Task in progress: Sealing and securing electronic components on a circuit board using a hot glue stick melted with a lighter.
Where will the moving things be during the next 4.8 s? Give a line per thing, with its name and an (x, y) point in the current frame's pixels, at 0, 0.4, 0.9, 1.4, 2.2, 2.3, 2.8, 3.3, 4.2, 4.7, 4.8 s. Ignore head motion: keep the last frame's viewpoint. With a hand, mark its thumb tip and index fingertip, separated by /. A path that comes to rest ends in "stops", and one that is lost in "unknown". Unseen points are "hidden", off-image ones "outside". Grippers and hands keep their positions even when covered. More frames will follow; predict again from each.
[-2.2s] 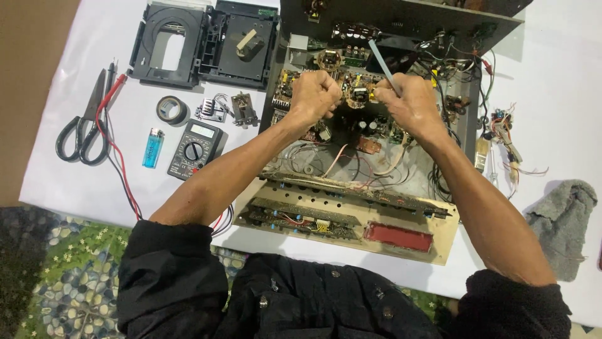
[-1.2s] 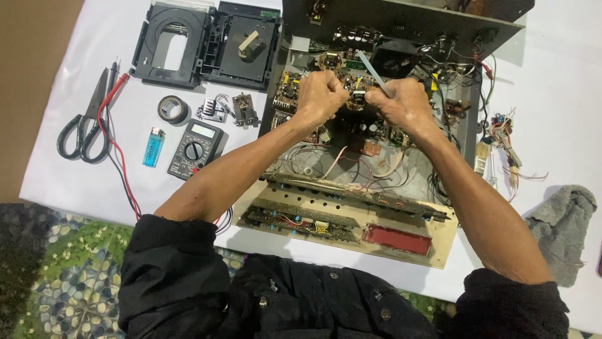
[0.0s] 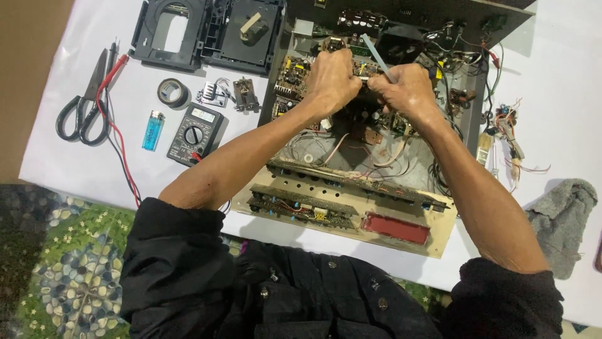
translucent hot glue stick: (387, 73) (389, 73) (389, 73) (389, 73) (389, 74) (389, 73) (404, 63) (387, 69) (378, 67) stops
left hand: (342, 82)/(347, 79) (337, 84)/(344, 84) (337, 84)/(342, 79) (338, 84)/(344, 80) (334, 86)/(344, 83) (336, 84)/(344, 84) (338, 79)/(340, 76) (348, 77)/(345, 78) (344, 70)/(344, 68) (343, 71)/(347, 73) (342, 76)/(349, 75)
right hand: (371, 81)/(381, 97) (372, 83)/(374, 90) (371, 83)/(373, 90) (369, 83)/(373, 91) (370, 83)/(374, 92) (370, 83)/(373, 88) (388, 69)/(385, 73) (365, 77)/(362, 80) (354, 67)/(352, 68) (355, 70)/(356, 73) (362, 69)/(358, 76)

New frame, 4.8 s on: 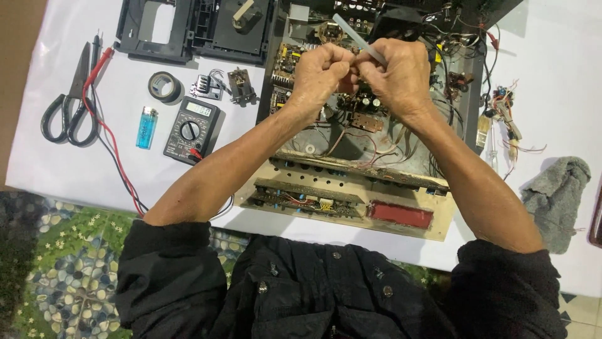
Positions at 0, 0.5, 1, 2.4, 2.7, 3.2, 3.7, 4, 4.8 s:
translucent hot glue stick: (378, 57) (404, 55) (397, 63) (409, 56) (404, 53) (403, 53) (399, 52) (400, 51) (382, 64)
left hand: (345, 65)/(353, 62) (338, 64)/(346, 50) (348, 67)/(358, 61) (346, 59)/(348, 62) (345, 66)/(345, 65) (343, 72)/(344, 66) (345, 73)/(345, 67) (345, 75)/(347, 51) (349, 78)/(353, 56)
right hand: (364, 57)/(360, 63) (384, 61)/(381, 66) (379, 65)/(377, 71) (389, 67)/(387, 69) (383, 61)/(384, 63) (385, 63)/(385, 63) (385, 63)/(384, 69) (380, 63)/(382, 63) (368, 70)/(369, 68)

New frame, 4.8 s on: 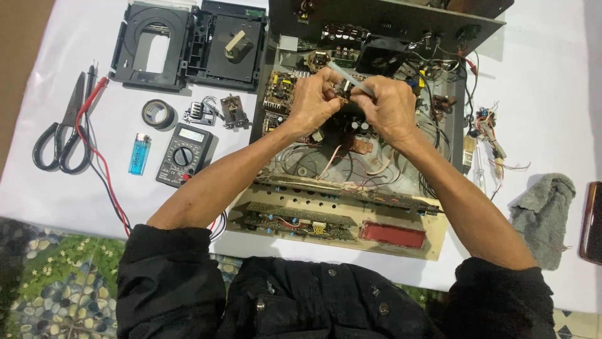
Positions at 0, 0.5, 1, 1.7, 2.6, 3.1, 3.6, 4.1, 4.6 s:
translucent hot glue stick: (368, 90) (360, 91) (360, 92) (360, 92) (358, 95) (361, 96) (354, 91) (360, 91) (362, 92)

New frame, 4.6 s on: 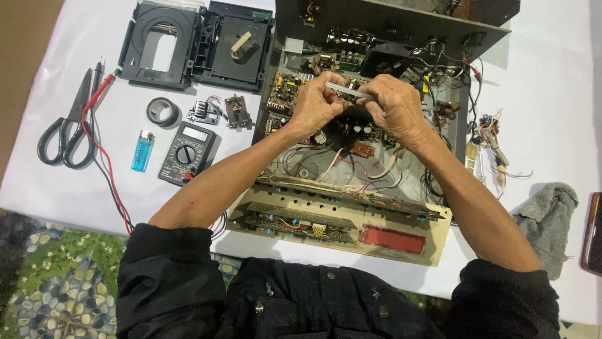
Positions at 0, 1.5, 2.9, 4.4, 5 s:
translucent hot glue stick: (367, 96) (371, 99) (434, 100) (453, 122) (463, 126)
blue lighter: (142, 152) (142, 152) (142, 152) (143, 150) (248, 144)
small circuit board with transformer: (349, 89) (350, 89) (320, 107) stops
left hand: (345, 107)/(345, 86) (342, 108)/(345, 86) (287, 104)/(291, 90) (138, 160)/(131, 150) (252, 152)/(262, 143)
right hand: (361, 96)/(364, 89) (362, 98)/(360, 93) (455, 85)/(425, 96) (472, 116)/(462, 117) (486, 121)/(471, 124)

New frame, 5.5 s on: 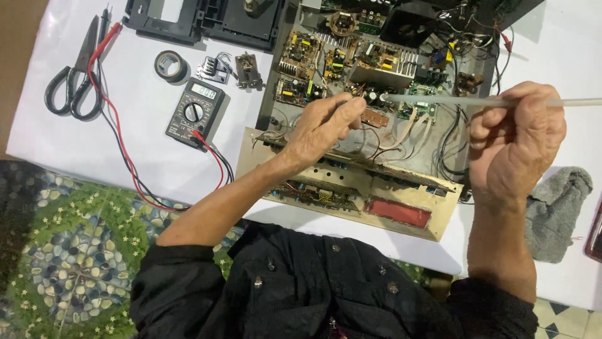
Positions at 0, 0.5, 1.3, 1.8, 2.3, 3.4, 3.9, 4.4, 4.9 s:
translucent hot glue stick: (494, 102) (481, 101) (472, 101) (471, 100) (468, 100) (500, 100) (485, 96) (468, 87) (463, 87)
blue lighter: (344, 111) (344, 115) (345, 113) (344, 113) (345, 113) (145, 85) (152, 103) stops
left hand: (356, 105)/(360, 121) (364, 116)/(340, 134) (365, 114)/(360, 103) (363, 113)/(359, 112) (364, 112)/(360, 111) (149, 86)/(143, 86) (216, 57)/(214, 44) (362, 61)/(384, 55) (364, 60)/(385, 58)
right hand: (539, 97)/(513, 99) (508, 95)/(490, 100) (496, 92)/(479, 98) (496, 91)/(479, 96) (489, 90)/(472, 97) (521, 95)/(509, 99) (497, 89)/(483, 90) (478, 82)/(469, 81) (471, 81)/(459, 81)

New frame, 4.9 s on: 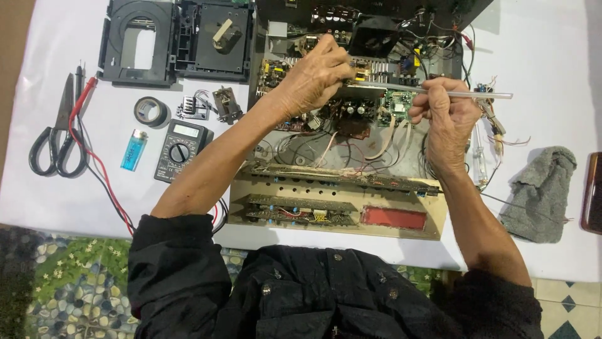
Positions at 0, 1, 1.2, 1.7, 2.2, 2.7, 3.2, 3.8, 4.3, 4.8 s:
translucent hot glue stick: (429, 91) (422, 94) (419, 96) (405, 108) (407, 104) (412, 96) (392, 111) (400, 102) (398, 97) (416, 80)
right hand: (436, 85)/(425, 86) (424, 89)/(416, 88) (418, 94)/(413, 91) (400, 109)/(395, 103) (396, 99)/(399, 96) (401, 91)/(406, 88) (383, 112)/(388, 105) (381, 96)/(382, 92) (375, 87)/(385, 90) (385, 71)/(390, 71)

